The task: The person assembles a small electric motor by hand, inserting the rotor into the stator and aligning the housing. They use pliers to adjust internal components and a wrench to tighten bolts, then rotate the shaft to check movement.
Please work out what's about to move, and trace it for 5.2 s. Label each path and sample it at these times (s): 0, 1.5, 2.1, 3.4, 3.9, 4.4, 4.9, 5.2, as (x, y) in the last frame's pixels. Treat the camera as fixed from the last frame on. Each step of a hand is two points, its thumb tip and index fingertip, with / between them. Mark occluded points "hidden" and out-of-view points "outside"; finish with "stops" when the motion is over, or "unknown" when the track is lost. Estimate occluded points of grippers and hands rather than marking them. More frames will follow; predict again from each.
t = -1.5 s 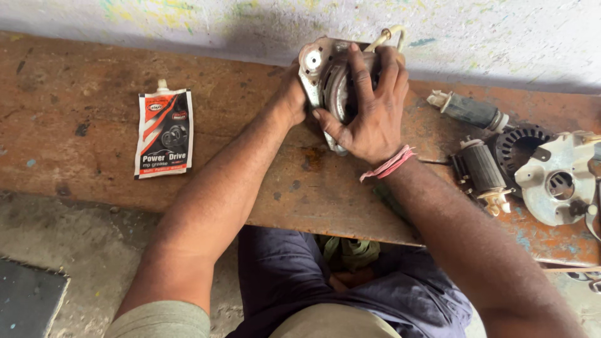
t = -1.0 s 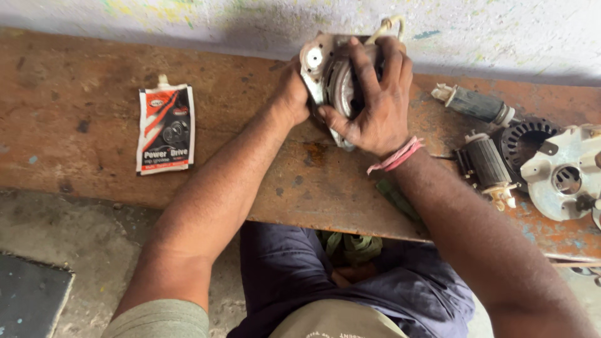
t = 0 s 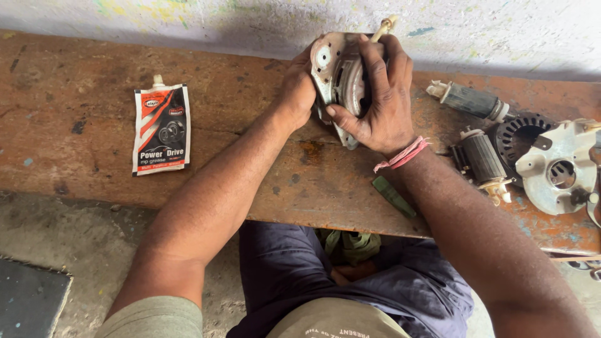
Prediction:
small electric motor with cable: (346, 84) (360, 87) (370, 87) (373, 96) (374, 95) (375, 104) stops
left hand: (317, 47)/(338, 38) (358, 126)/(342, 41) (375, 120)/(349, 40) (370, 131)/(357, 52) (374, 135)/(359, 53) (339, 82)/(343, 86) (341, 82)/(343, 92) (342, 82)/(345, 93)
right hand: (327, 115)/(366, 43) (374, 82)/(391, 32) (404, 69)/(387, 43) (417, 63)/(407, 72) (379, 134)/(391, 52) (380, 158)/(382, 77) (374, 158)/(391, 63) (366, 150)/(394, 62)

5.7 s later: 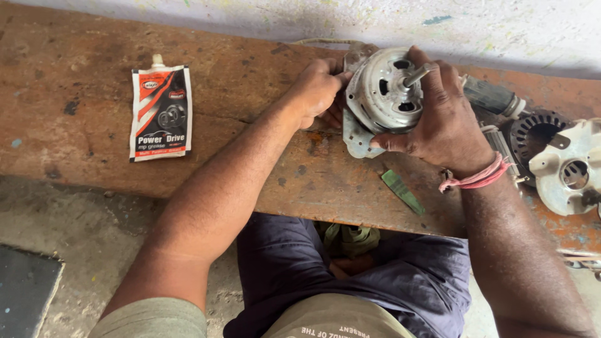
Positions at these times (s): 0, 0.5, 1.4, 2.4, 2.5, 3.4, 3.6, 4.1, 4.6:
small electric motor with cable: (385, 96) (387, 98) (389, 96) (389, 97) (390, 97) (387, 96) (378, 98) (384, 111) (390, 106)
left hand: (347, 70)/(356, 77) (353, 70)/(360, 79) (353, 73)/(359, 86) (356, 74)/(358, 89) (359, 88)/(360, 85) (360, 102)/(356, 83) (363, 115)/(351, 42) (380, 143)/(385, 47) (383, 103)/(370, 33)
right hand: (375, 149)/(416, 50) (391, 155)/(409, 52) (389, 148)/(410, 49) (385, 151)/(413, 51) (384, 151)/(414, 52) (512, 25)/(442, 6) (477, 24)/(424, 56) (412, 9)/(400, 67) outside

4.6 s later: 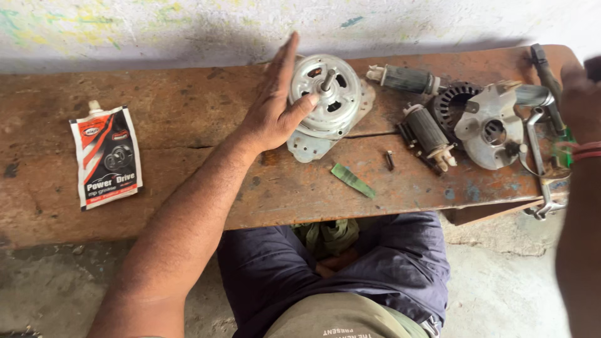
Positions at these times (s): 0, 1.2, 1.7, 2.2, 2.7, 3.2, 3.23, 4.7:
pliers with olive handles: (547, 80) (549, 69) (385, 91) (341, 120) (357, 86) (371, 61) (360, 85) hidden
left hand: (319, 99)/(291, 40) (310, 82)/(270, 62) (312, 79)/(266, 63) (312, 83)/(277, 62) (308, 83)/(265, 65) (312, 80)/(272, 59) (312, 80)/(273, 58) (294, 75)/(266, 61)
right hand: (552, 59)/(567, 59) (507, 102)/(507, 88) (391, 119)/(388, 72) (354, 157)/(346, 117) (370, 129)/(363, 88) (390, 103)/(369, 61) (389, 107)/(368, 67) (368, 107)/(364, 77)

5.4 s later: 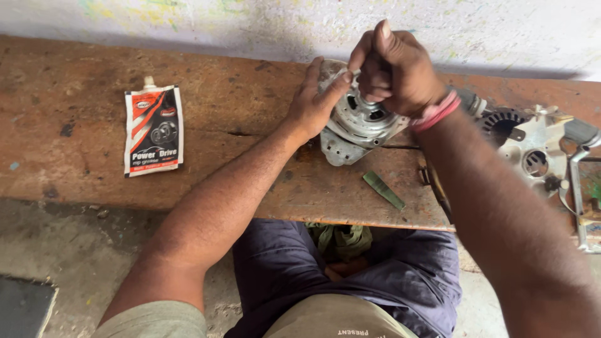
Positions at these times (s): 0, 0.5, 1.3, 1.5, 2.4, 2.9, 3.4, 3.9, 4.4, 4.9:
small electric motor with cable: (361, 115) (362, 114) (358, 114) (362, 110) (351, 91) (351, 87) (355, 89) (355, 86) (354, 91) (349, 94)
left hand: (346, 77)/(318, 59) (349, 79)/(320, 59) (347, 81)/(319, 58) (348, 85)/(318, 53) (323, 74)/(321, 62) (327, 94)/(306, 35) (333, 119)/(315, 33) (339, 124)/(345, 45) (356, 129)/(335, 55) (353, 139)/(334, 52)
right hand: (386, 26)/(358, 71) (396, 27)/(370, 74) (395, 40)/(364, 64) (378, 116)/(400, 54) (380, 113)/(390, 100) (350, 124)/(392, 68) (355, 127)/(382, 63) (343, 135)/(387, 68) (356, 130)/(404, 57) (368, 118)/(379, 84)

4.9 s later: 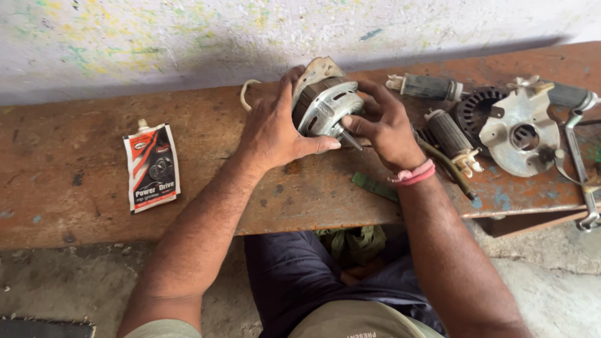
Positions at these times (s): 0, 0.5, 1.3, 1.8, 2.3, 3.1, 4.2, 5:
small electric motor with cable: (325, 101) (323, 104) (323, 109) (322, 109) (323, 105) (337, 109) (338, 119) (339, 119)
cylindrical rotor with white plastic end: (450, 136) (450, 136) (450, 136) (450, 136) (450, 136) (446, 128) (482, 23) (490, 67)
left hand: (335, 144)/(302, 66) (329, 136)/(300, 80) (210, 74)/(201, 58) (263, 114)/(236, 89) (330, 141)/(298, 76) (352, 142)/(298, 86) (309, 114)/(298, 108) (308, 114)/(298, 109)
right hand: (347, 121)/(355, 87) (334, 124)/(352, 86) (332, 125)/(356, 75) (330, 125)/(360, 75) (333, 122)/(349, 122) (411, 114)/(420, 90) (475, 33)/(480, 16) (429, 111)/(445, 106)

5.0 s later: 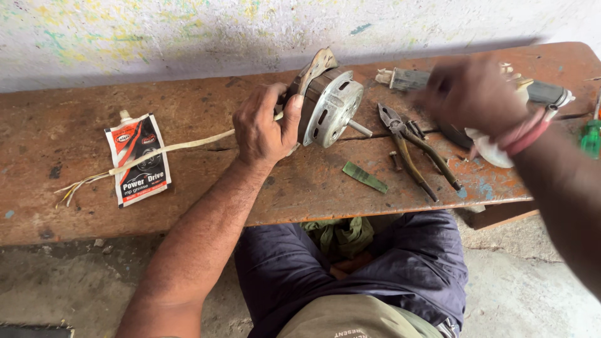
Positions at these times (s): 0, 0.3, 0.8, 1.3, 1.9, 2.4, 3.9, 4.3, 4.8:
small electric motor with cable: (329, 103) (327, 104) (328, 104) (330, 100) (344, 86) (371, 80) (369, 86) stops
pliers with olive handles: (411, 146) (408, 145) (489, 74) (581, 90) (588, 68) stops
cylindrical rotor with white plastic end: (476, 54) (479, 69) stops
short metal bolt: (395, 161) (395, 161) (395, 161) (395, 161) (395, 161) (401, 150) (385, 35) (388, 47) (391, 49)
left hand: (297, 97)/(287, 92) (297, 96)/(286, 89) (296, 96)/(286, 92) (335, 128)/(297, 67) (361, 108)/(313, 47) (401, 100)/(336, 42) (388, 57)/(371, 20) (381, 44)/(364, 43) (381, 49)/(363, 51)
right hand: (417, 99)/(432, 94) (417, 147)/(415, 134) (498, 87)/(498, 72) (554, 136)/(558, 133) (528, 98)/(535, 93) (392, 152)/(392, 144) (391, 50)/(402, 38) (386, 63)/(399, 50) (387, 66)/(400, 52)

